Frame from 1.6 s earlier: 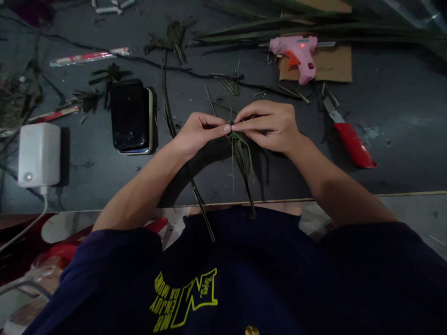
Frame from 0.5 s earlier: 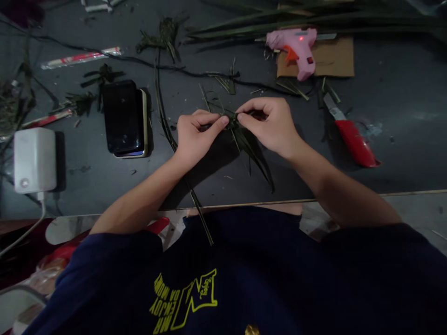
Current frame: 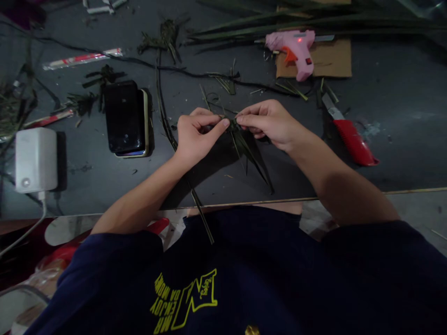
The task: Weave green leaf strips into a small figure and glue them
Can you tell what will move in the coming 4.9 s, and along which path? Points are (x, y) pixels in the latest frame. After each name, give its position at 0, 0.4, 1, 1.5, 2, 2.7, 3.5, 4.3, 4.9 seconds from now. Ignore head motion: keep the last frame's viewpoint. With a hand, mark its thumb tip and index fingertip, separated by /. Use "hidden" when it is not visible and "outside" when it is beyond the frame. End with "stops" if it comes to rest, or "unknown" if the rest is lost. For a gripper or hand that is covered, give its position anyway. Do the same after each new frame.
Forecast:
woven green leaf figure: (244, 143) (243, 143) (245, 145) (246, 145) (235, 131) (240, 137) (238, 132) (236, 149) (234, 144)
left hand: (227, 121)/(224, 129) (227, 123)/(223, 129) (232, 123)/(226, 133) (237, 124)/(225, 133) (217, 106)/(208, 123) (230, 116)/(215, 133) (225, 110)/(211, 130) (234, 121)/(217, 132) (235, 124)/(226, 125)
right hand: (232, 123)/(236, 123) (228, 127)/(231, 126) (225, 128)/(232, 125) (227, 129)/(233, 127) (245, 102)/(243, 98) (227, 109)/(225, 116) (248, 96)/(254, 77) (229, 117)/(232, 121) (228, 120)/(229, 126)

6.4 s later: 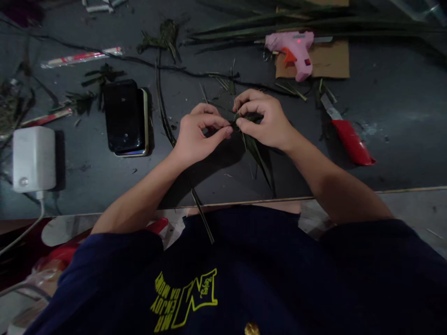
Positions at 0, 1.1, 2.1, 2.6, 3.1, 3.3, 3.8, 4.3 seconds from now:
woven green leaf figure: (250, 143) (246, 160) (245, 156) (220, 111) (240, 97) (242, 94) (237, 98) (243, 124)
left hand: (234, 129)/(228, 133) (242, 138)/(233, 132) (239, 156)/(232, 153) (229, 119)/(223, 118) (222, 129)/(227, 126) (209, 114)/(216, 121) (241, 140)/(233, 143) (124, 205)/(142, 181)
right hand: (235, 124)/(240, 125) (235, 111)/(224, 113) (256, 79)/(256, 81) (214, 140)/(215, 134) (232, 109)/(221, 108) (237, 101)/(222, 102) (235, 124)/(219, 110) (294, 126)/(295, 110)

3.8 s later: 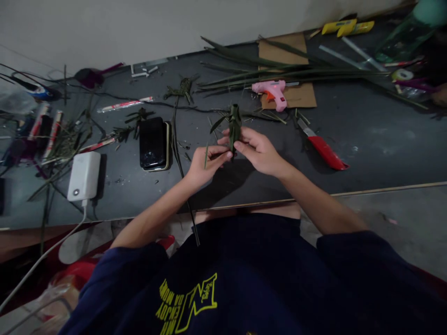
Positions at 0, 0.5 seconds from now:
woven green leaf figure: (234, 126) (240, 143)
left hand: (237, 153)/(232, 157) (154, 204)/(164, 187)
right hand: (232, 143)/(221, 135) (277, 142)/(278, 131)

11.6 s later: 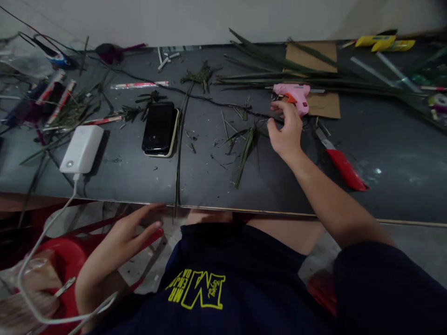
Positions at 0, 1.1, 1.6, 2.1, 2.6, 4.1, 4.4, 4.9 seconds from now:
red utility knife: (341, 164) (341, 164) (341, 164) (341, 164) (349, 162) (313, 150) stops
left hand: (163, 224)/(165, 210) (179, 165)/(177, 149) (202, 163)/(199, 156) (222, 174)/(221, 168) (220, 177)/(221, 169) (227, 175)/(231, 171) (235, 178)/(239, 176) (247, 168)/(242, 156)
right hand: (270, 123)/(269, 105) (285, 123)/(278, 111) (281, 126)/(274, 114) (316, 117)/(317, 106) (341, 162)/(341, 152) (240, 165)/(234, 166) (251, 175)/(245, 173) (255, 175)/(256, 167)

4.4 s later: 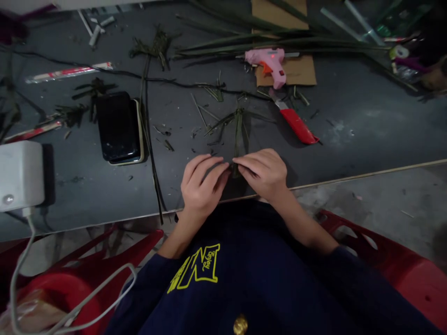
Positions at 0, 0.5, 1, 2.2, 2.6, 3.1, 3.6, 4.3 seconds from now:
woven green leaf figure: (238, 133) (228, 137) (218, 118) (234, 123) (223, 120) (222, 114) (252, 108) (253, 106)
left hand: (224, 170)/(228, 167) (233, 156)/(226, 143) (227, 152)/(227, 145) (231, 153)/(228, 157) (231, 147)/(226, 154) (227, 148)/(223, 151) (238, 167)/(232, 166) (242, 166)/(236, 163)
right hand: (240, 162)/(233, 163) (244, 163)/(243, 153) (228, 143)/(227, 142) (235, 151)/(240, 154) (223, 167)/(232, 154) (223, 161)/(234, 158) (229, 158)/(240, 151) (233, 157)/(238, 150)

